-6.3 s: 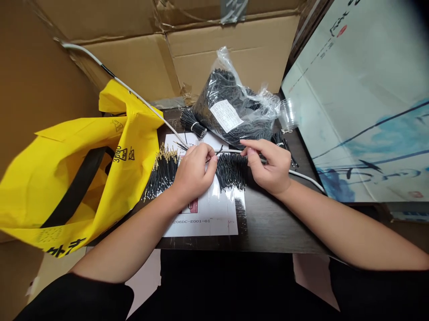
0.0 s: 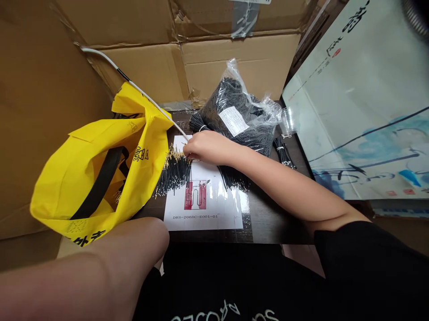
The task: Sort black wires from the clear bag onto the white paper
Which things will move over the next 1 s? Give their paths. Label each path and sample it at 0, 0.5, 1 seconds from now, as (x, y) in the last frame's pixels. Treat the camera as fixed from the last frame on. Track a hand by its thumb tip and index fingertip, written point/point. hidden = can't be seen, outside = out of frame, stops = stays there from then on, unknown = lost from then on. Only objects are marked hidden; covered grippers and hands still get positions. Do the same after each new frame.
short thin black wire: hidden (232, 134) (242, 131)
right hand: (192, 153)/(193, 158) (234, 142)/(224, 131) (263, 104)/(259, 116)

